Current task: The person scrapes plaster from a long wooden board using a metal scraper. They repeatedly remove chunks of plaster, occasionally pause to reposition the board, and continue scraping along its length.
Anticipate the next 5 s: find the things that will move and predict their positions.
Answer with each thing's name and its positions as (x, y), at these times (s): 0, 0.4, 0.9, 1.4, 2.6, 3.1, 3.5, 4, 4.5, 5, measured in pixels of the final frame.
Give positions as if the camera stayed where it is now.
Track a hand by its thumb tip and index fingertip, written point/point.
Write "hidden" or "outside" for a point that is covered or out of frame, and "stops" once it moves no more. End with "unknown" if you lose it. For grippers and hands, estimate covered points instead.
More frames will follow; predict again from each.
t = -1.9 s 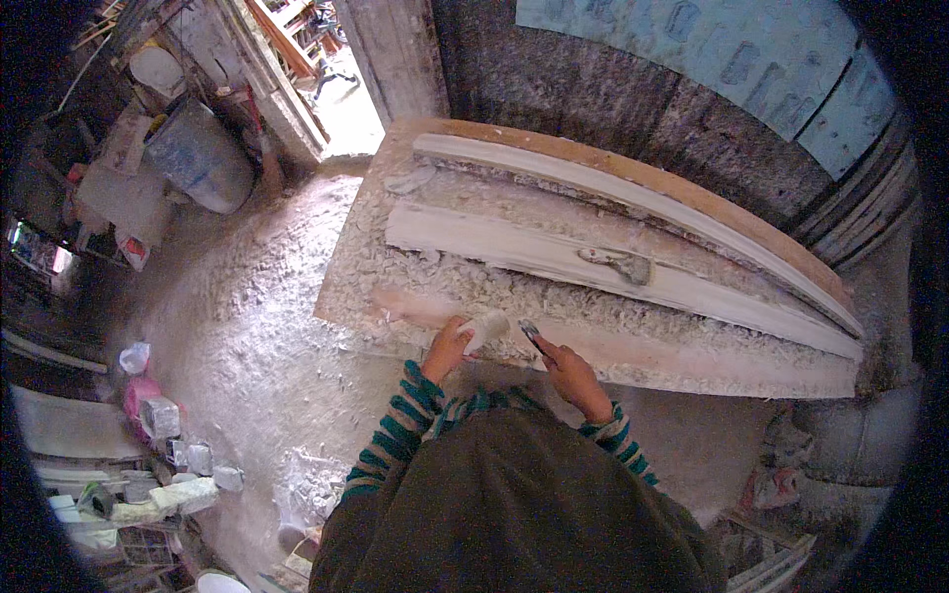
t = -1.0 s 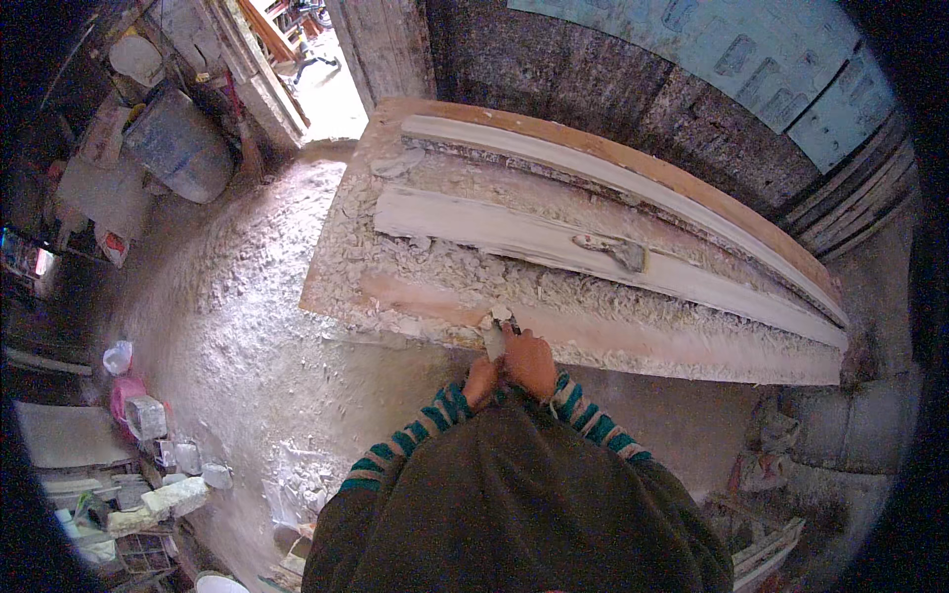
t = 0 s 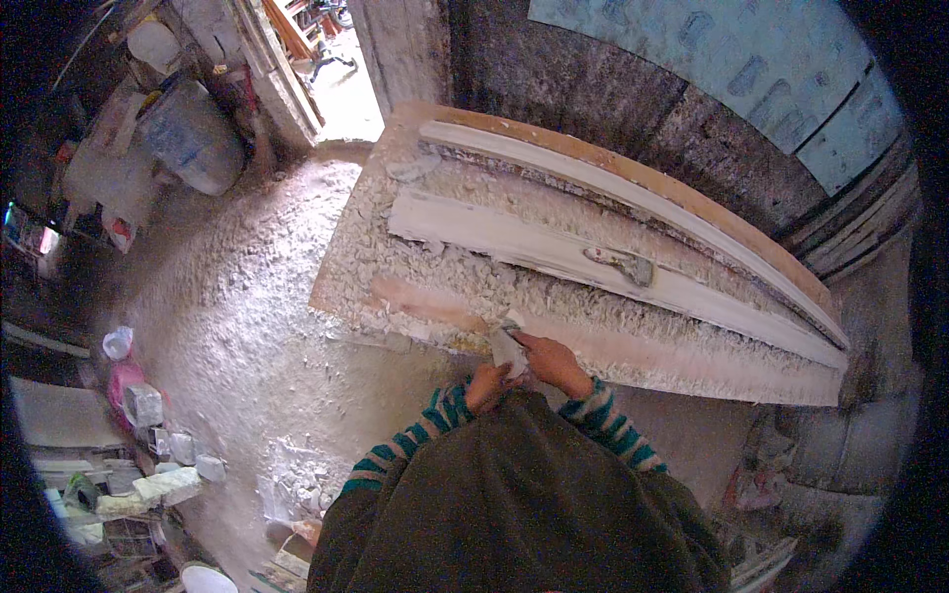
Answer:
small metal scraper blade: (513, 332) (507, 369) (498, 369) (494, 355) (484, 332) (486, 351) (495, 347) (490, 334) (484, 315) (489, 337)
translucent plastic scraper card: (507, 351) (485, 351) (485, 346) (482, 344) (478, 341) (485, 347) (493, 342) (484, 344) (474, 337) (473, 345)
left hand: (514, 368)/(519, 365) (479, 346)/(500, 346) (487, 365)/(499, 361) (498, 375)/(501, 368) (495, 370)/(496, 360) (495, 360)/(500, 354) (505, 358)/(508, 358) (497, 361)/(497, 355) (494, 362)/(494, 362) (487, 355)/(492, 355)
right hand: (524, 355)/(515, 333) (519, 383)/(510, 359) (515, 387)/(506, 368) (504, 380)/(501, 358) (492, 358)/(491, 335) (491, 371)/(487, 342) (499, 376)/(497, 344) (496, 361)/(495, 334) (490, 344)/(487, 318) (494, 357)/(488, 337)

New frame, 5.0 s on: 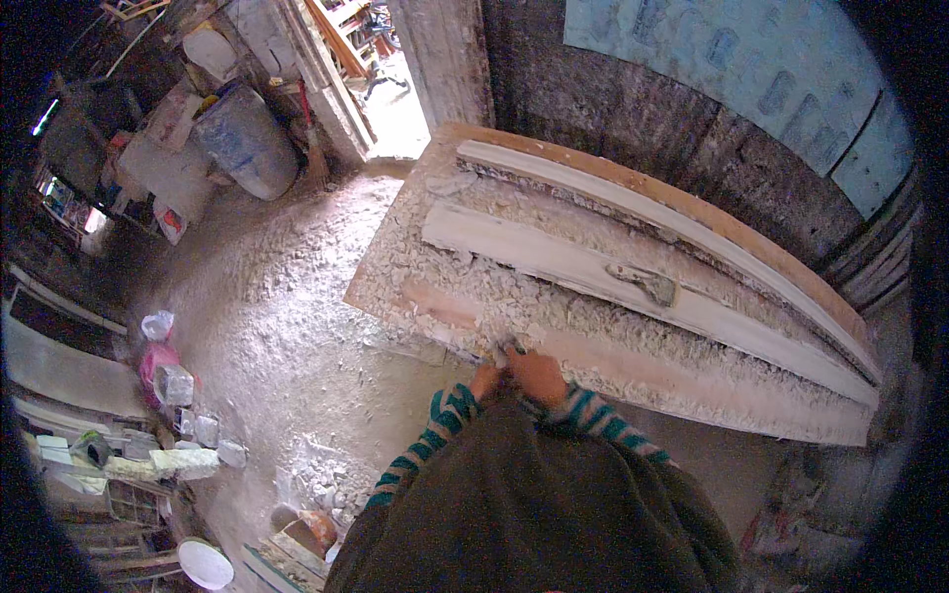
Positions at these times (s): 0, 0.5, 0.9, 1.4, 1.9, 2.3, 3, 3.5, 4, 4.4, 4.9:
small metal scraper blade: (512, 347) (515, 357) (517, 355) (520, 347) (555, 330) (549, 304) (519, 365) (523, 364) (517, 352) (511, 335) (523, 346)
left hand: (510, 367)/(516, 368) (512, 373)/(509, 375) (517, 382)/(514, 383) (515, 386)/(516, 378) (520, 367)/(524, 363) (503, 375)/(507, 358) (517, 383)/(523, 378) (524, 392)/(520, 389) (522, 382)/(522, 382) (524, 372)/(529, 376) (527, 372)/(534, 378)
right hand: (514, 367)/(511, 348) (515, 386)/(514, 354) (520, 381)/(523, 354) (521, 374)/(521, 348) (537, 354)/(555, 322) (531, 341)/(546, 301) (526, 381)/(531, 359) (534, 392)/(529, 370) (527, 381)/(525, 361) (518, 360)/(515, 338) (527, 382)/(531, 355)

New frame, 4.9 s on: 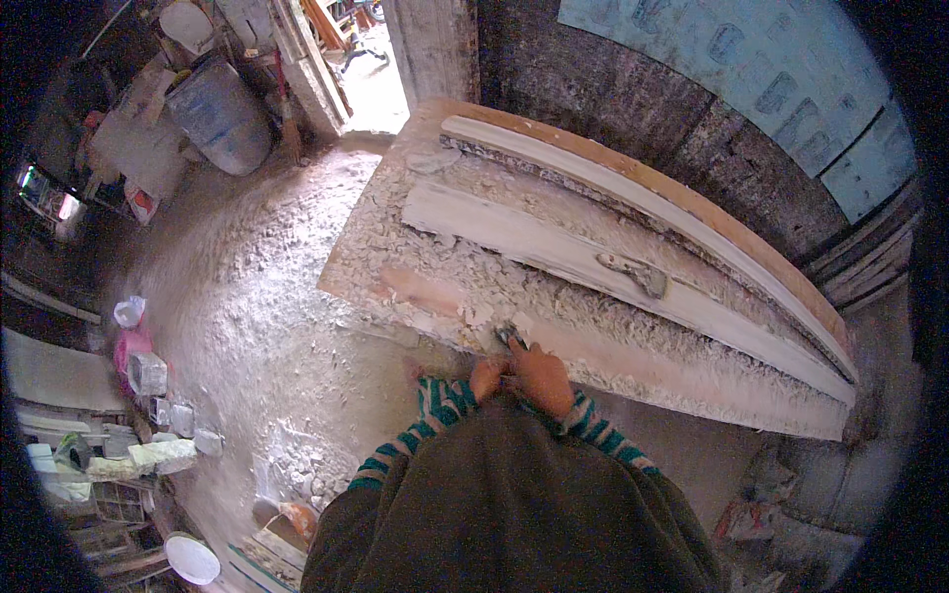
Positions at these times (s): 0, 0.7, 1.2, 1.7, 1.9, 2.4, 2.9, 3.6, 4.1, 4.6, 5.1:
small metal scraper blade: (509, 337) (513, 346) (500, 349) (498, 349) (508, 358) (491, 330) (535, 332) (528, 352) (498, 375) (499, 366) (495, 359)
translucent plastic scraper card: (492, 339) (498, 342) (490, 342) (490, 343) (496, 344) (483, 342) (501, 342) (490, 340) (478, 362) (478, 351) (472, 353)
left hand: (510, 361)/(516, 367) (509, 359)/(518, 363) (511, 371)/(500, 369) (509, 373)/(509, 374) (507, 370)/(506, 373) (509, 365)/(511, 364) (511, 369)/(512, 378) (487, 359)/(495, 361) (484, 357)/(493, 346) (472, 340)/(494, 327) (472, 345)/(493, 333)
right hand: (512, 374)/(517, 346) (520, 375)/(519, 351) (516, 374)/(509, 358) (514, 376)/(505, 356) (520, 380)/(509, 362) (503, 354)/(494, 335) (541, 353)/(550, 323) (536, 375)/(541, 359) (520, 395)/(515, 375) (517, 385)/(512, 374) (524, 382)/(517, 366)

